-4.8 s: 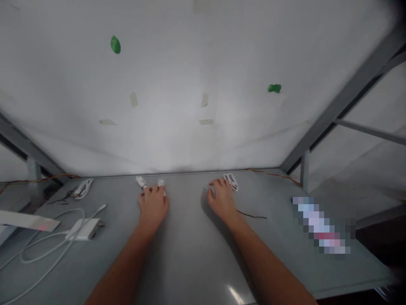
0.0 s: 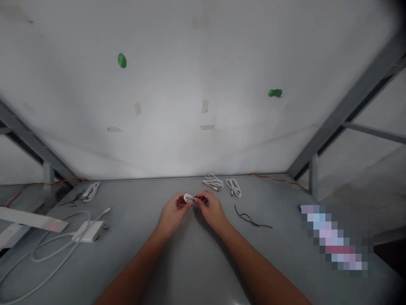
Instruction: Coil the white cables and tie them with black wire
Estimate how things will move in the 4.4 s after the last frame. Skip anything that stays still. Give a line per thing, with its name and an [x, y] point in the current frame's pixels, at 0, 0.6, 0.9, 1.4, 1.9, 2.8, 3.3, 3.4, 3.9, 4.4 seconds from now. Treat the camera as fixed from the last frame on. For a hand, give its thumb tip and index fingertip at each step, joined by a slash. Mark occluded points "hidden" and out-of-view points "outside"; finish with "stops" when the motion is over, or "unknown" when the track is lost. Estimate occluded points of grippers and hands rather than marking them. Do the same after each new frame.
white cable: [188, 198] [192, 205] [194, 201] [190, 206] [178, 201] [189, 207] [191, 205] [191, 200] [185, 198] [187, 198]
black wire tie: [192, 199] [193, 203] [195, 202] [194, 202] [226, 211] [240, 224] stops
left hand: [193, 201]/[190, 196] [190, 196]/[194, 199] [184, 193]/[183, 184] [194, 199]/[195, 202] [181, 195]/[184, 195] [189, 207]/[196, 208] [187, 200]/[185, 208] [172, 195]/[170, 203] [115, 185]/[114, 187] [189, 204]/[188, 202]
right hand: [195, 199]/[194, 200] [198, 202]/[196, 205] [200, 202]/[200, 203] [199, 204]/[197, 206] [239, 210]/[235, 211] [197, 211]/[195, 210] [200, 197]/[204, 198] [211, 190]/[216, 192] [273, 180]/[279, 186] [198, 203]/[198, 203]

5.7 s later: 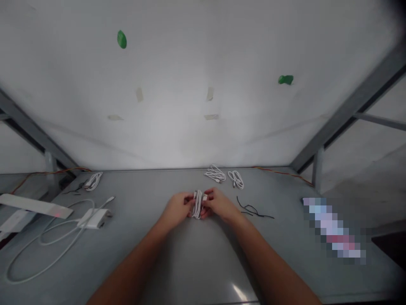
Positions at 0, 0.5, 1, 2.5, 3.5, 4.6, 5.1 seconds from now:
white cable: [198, 204] [202, 196] hidden [199, 197] [193, 193] [190, 196] [192, 198]
black wire tie: [246, 213] [246, 213] [246, 213] [202, 193] [194, 197] stops
left hand: [196, 201]/[198, 203] [198, 192]/[200, 192] unknown
right hand: [198, 203]/[204, 195] [205, 186]/[202, 191] [238, 200]/[234, 197] [198, 196]/[200, 195] [191, 200]/[191, 204] [196, 197]/[193, 200] [199, 198]/[193, 200]

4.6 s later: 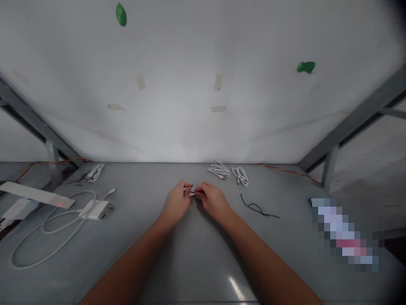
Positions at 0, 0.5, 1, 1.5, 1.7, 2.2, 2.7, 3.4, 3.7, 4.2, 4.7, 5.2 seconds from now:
white cable: [193, 191] [194, 193] [195, 193] [199, 191] [201, 184] [200, 190] [203, 186] [198, 191] [195, 183] stops
black wire tie: [194, 191] [196, 193] [198, 193] [202, 189] [204, 185] [201, 189] [204, 185] [198, 191] [196, 183] stops
left hand: [189, 188]/[192, 187] [191, 191]/[197, 194] [194, 195]/[199, 194] [201, 195]/[204, 193] [199, 187]/[199, 186] [200, 187]/[202, 178] unknown
right hand: [198, 193]/[196, 195] [201, 193]/[196, 194] [203, 192]/[198, 194] [202, 189]/[202, 193] [207, 186]/[206, 187] [207, 191]/[205, 193] [211, 186]/[208, 188] [201, 191]/[202, 194] [208, 187]/[202, 180] [210, 186]/[209, 175] [208, 186]/[208, 175] [207, 189]/[207, 178]

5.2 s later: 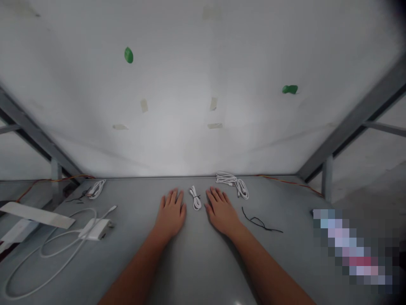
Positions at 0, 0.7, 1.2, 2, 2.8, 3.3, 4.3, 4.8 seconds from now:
white cable: [226, 179] [226, 179] [227, 179] [191, 196] [199, 210] [201, 200] [189, 196] [194, 195]
white cable: [195, 197] [195, 197] [193, 193] [137, 195] stops
left hand: [184, 204]/[183, 192] [185, 206]/[184, 193] [198, 214]/[207, 203] [170, 192]/[174, 181] [199, 200]/[198, 209] [197, 200]/[195, 193] unknown
right hand: [208, 203]/[207, 191] [207, 204]/[207, 192] [215, 195]/[216, 181] [214, 203]/[205, 199] [196, 206]/[202, 201] [208, 196]/[208, 191] [256, 180]/[252, 186] [204, 204]/[202, 203]

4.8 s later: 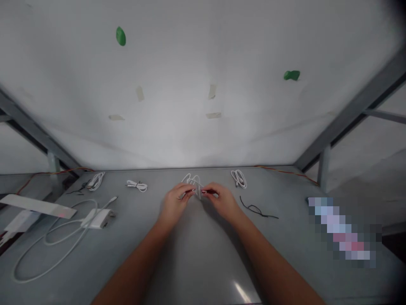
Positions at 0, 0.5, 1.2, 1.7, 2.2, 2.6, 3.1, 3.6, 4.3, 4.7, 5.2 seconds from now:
white cable: [193, 185] [192, 184] [193, 197] [200, 196] [200, 199] [205, 195] [200, 192] [203, 190] [202, 192] [199, 191] [194, 192]
black wire tie: [254, 206] [254, 206] [254, 206] [254, 206] [254, 206] [254, 206] [253, 207] [231, 180] [199, 197] [196, 198] [192, 194]
left hand: [195, 191]/[197, 189] [196, 192]/[200, 191] [175, 188]/[175, 187] [197, 191]/[199, 192] [197, 189]/[200, 193] [198, 190]/[202, 193] [194, 186]/[197, 191] [197, 187]/[200, 186] [195, 189]/[199, 191] [187, 190]/[194, 190] [187, 193]/[193, 194]
right hand: [203, 193]/[201, 192] [203, 194]/[200, 192] [212, 196]/[216, 192] [201, 200]/[200, 192] [203, 189]/[202, 195] [217, 186]/[216, 188] [250, 201]/[256, 203] [230, 180]/[232, 184] [196, 198]/[195, 195] [192, 198]/[194, 201] [198, 204]/[191, 202]

